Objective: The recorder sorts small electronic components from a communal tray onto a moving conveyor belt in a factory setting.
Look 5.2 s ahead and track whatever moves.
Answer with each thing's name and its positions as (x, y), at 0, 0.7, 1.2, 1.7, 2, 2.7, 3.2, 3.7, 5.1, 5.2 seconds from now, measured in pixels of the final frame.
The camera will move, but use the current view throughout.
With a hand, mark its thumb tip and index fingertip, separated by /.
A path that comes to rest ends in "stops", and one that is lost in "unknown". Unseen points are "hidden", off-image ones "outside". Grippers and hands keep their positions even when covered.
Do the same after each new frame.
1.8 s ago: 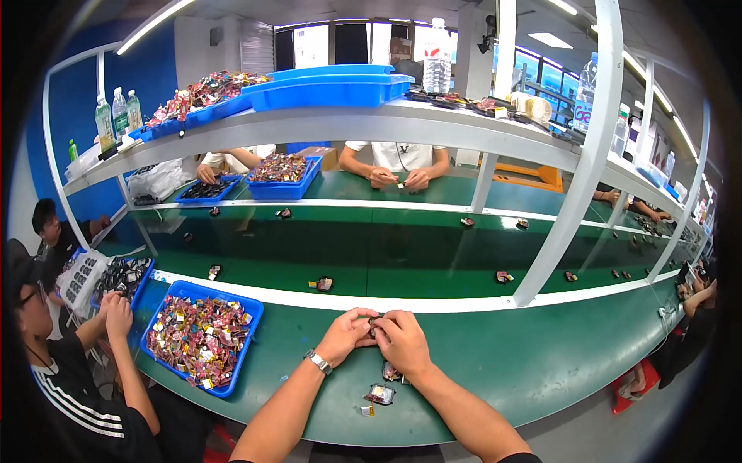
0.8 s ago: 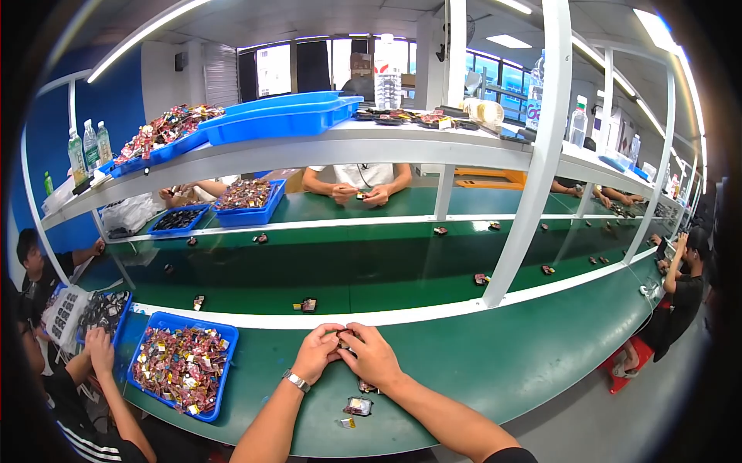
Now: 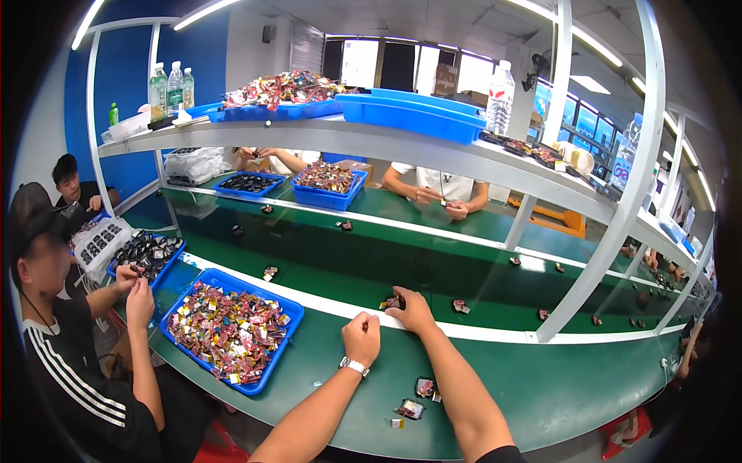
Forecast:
small black module with red circuit board: (392, 303) (418, 344) (424, 356) (417, 346) (417, 345) (418, 345) (417, 345) (416, 343) (408, 341) (408, 341)
left hand: (375, 316)/(372, 327) (400, 335)/(408, 329) (405, 350)/(412, 340) (404, 346)/(408, 335) (403, 348)/(412, 335) (404, 349)/(412, 338) (402, 344)/(410, 337) stops
right hand: (389, 311)/(397, 288) (417, 349)/(419, 330) (417, 345)/(416, 340) (413, 355)/(412, 346) (412, 355)/(410, 351) (412, 353)/(410, 349) (408, 354)/(405, 347) (410, 352)/(407, 343) (410, 347)/(410, 338) (410, 347)/(411, 338)

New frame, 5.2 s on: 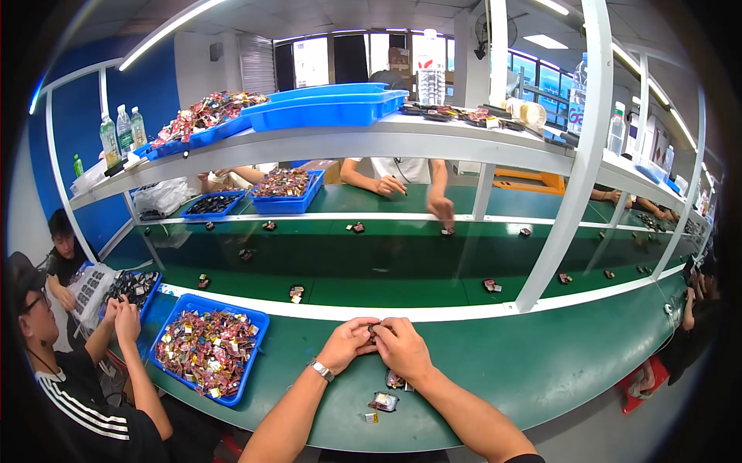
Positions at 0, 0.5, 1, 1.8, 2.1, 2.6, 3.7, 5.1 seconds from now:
small black module with red circuit board: (373, 332) (374, 334) (373, 334) (379, 338) (421, 301) (461, 292) stops
small black module with red circuit board: (296, 293) (296, 293) (296, 293) (296, 293) (296, 293) (236, 306) (365, 334) (394, 339)
left hand: (370, 331)/(378, 322) (372, 332)/(379, 323) (372, 333)/(378, 323) (377, 336)/(381, 329) (373, 324)/(372, 325) (351, 311)/(350, 323) (372, 331)/(381, 323) (371, 336)/(380, 326)
right hand: (379, 338)/(378, 329) (381, 338)/(380, 331) (380, 336)/(379, 331) (382, 336)/(385, 329) (424, 296)/(426, 293) (333, 300)/(352, 287) (383, 342)/(381, 329) (382, 344)/(380, 339)

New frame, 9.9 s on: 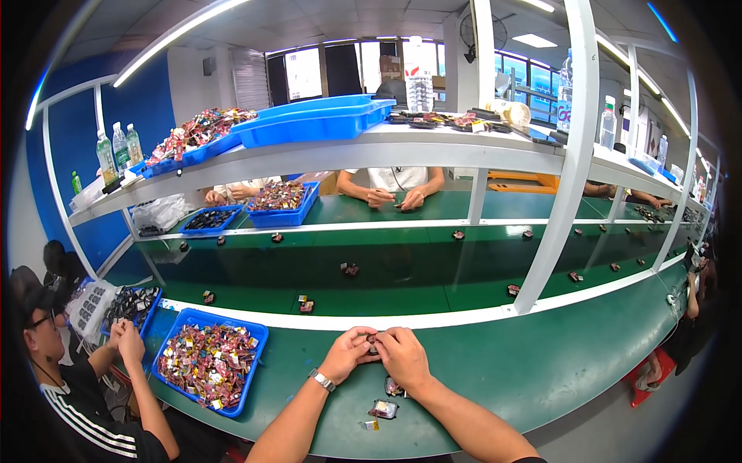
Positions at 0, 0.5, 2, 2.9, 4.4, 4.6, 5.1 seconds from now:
small black module with red circuit board: (372, 343) (374, 342) (400, 294) (476, 293) stops
small black module with red circuit board: (350, 270) (350, 270) (350, 270) (335, 328) (370, 350) (373, 349) (376, 347)
left hand: (370, 343)/(375, 332) (370, 342)/(375, 331) (372, 338)/(376, 327) (355, 327)/(367, 333) (374, 353)/(383, 338) (374, 351)/(382, 337) (371, 346)/(380, 337)
right hand: (378, 345)/(379, 338) (379, 345)/(381, 336) (414, 298)/(418, 284) (394, 339)/(391, 305) (383, 359)/(381, 355) (383, 355)/(382, 350) (380, 356)/(378, 349)

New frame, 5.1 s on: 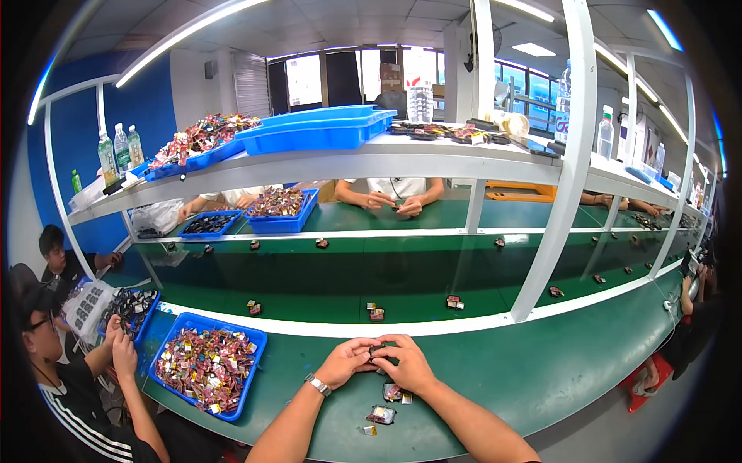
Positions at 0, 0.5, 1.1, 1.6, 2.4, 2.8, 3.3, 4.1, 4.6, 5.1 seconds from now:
small black module with red circuit board: (377, 353) (376, 352) (377, 350) (379, 350) (370, 348) (366, 347) (366, 351) (368, 328) (380, 312) (380, 312)
small black module with red circuit board: (377, 314) (377, 314) (377, 314) (377, 314) (377, 314) (377, 314) (377, 314) (377, 314) (430, 311) (373, 356)
left hand: (369, 352)/(378, 344) (370, 353)/(378, 344) (367, 353)/(374, 344) (367, 351)/(374, 342) (368, 347)/(375, 337) (368, 348)/(375, 338) (370, 350)/(378, 340) (365, 341)/(365, 329) (369, 346)/(373, 340) (369, 346)/(380, 349)
right hand: (378, 362)/(376, 355) (377, 359)/(374, 350) (374, 360)/(370, 351) (378, 358)/(373, 350) (379, 353)/(378, 347) (379, 353)/(377, 347) (379, 352)/(378, 347) (382, 323)/(384, 316) (433, 315)/(453, 303) (386, 362)/(386, 335)

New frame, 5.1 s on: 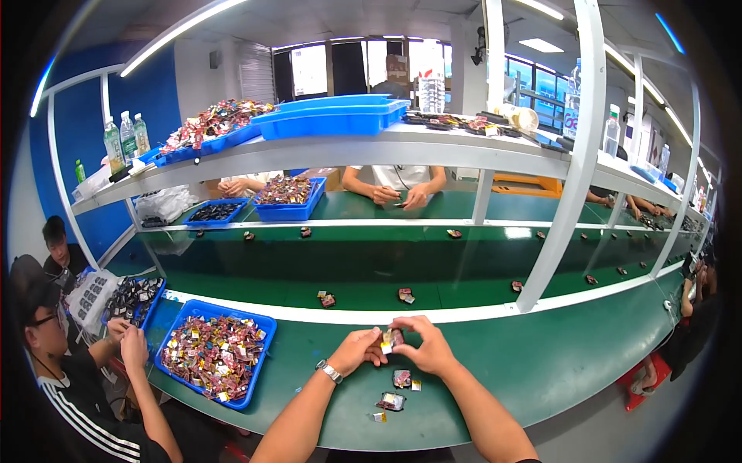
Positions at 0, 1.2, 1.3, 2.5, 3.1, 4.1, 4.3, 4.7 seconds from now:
small black module with red circuit board: (393, 339) (381, 336) (382, 336) (400, 341) (400, 348) (422, 331) stops
right hand: (396, 350)/(397, 322) (396, 347)/(395, 341) (395, 347)/(395, 341) (395, 344)/(390, 342) (392, 347)/(388, 347) (389, 346)/(387, 340) stops

